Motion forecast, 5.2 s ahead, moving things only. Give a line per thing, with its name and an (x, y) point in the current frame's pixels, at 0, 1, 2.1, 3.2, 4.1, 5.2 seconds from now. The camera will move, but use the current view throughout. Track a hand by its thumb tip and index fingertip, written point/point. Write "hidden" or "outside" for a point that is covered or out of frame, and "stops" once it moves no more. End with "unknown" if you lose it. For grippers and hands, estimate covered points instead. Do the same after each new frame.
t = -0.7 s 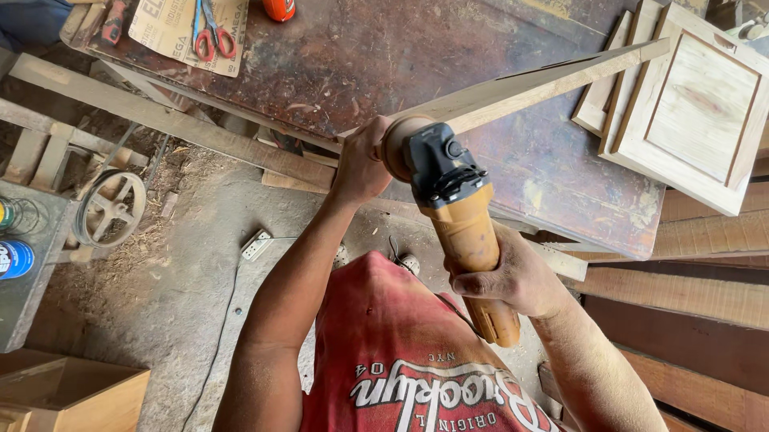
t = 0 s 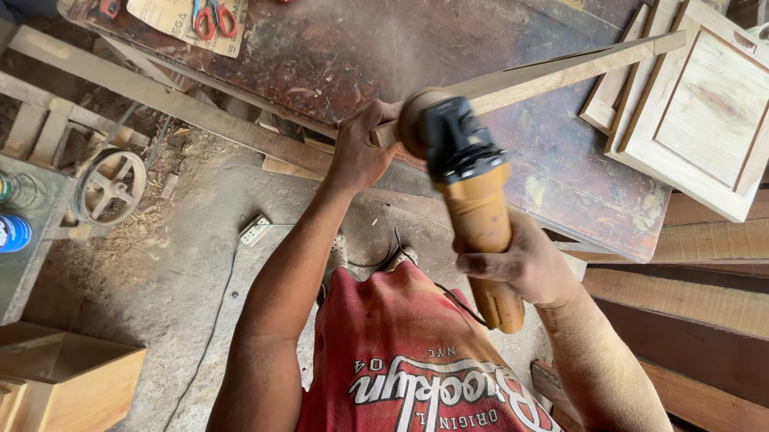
orange and black angle grinder: (473, 204) (548, 192) (572, 260) (687, 242) (643, 251) (607, 240)
light wooden cabinet door: (526, 84) (513, 97) (557, 124) (555, 137) (537, 145) (546, 141)
left hand: (411, 132)/(395, 120) (407, 135)/(392, 119) (436, 144)/(428, 127) (440, 163)/(431, 149) (434, 167)/(425, 151) (447, 160)/(440, 145)
right hand: (463, 267)/(461, 237) (525, 239)/(516, 206) (541, 306)/(548, 273) (653, 274)/(645, 251) (622, 293)/(619, 263) (587, 285)/(584, 250)

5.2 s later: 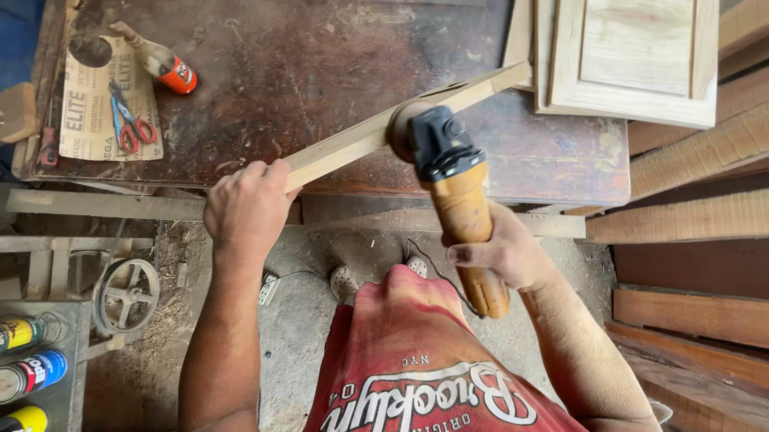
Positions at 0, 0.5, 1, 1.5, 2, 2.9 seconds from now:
orange and black angle grinder: (458, 204) (424, 205) (495, 182) (502, 182) (502, 170) (609, 266)
light wooden cabinet door: (380, 133) (378, 125) (394, 124) (392, 128) (377, 136) (370, 165)
left hand: (295, 188)/(279, 178) (294, 180)/(277, 172) (296, 188)/(277, 178) (294, 192)/(275, 182) (283, 202)/(266, 188) (301, 214)/(324, 197)
right hand: (452, 256)/(448, 221) (417, 260)/(415, 218) (484, 231)/(484, 206) (492, 234)/(484, 207) (497, 223)/(489, 197) (598, 299)/(583, 272)

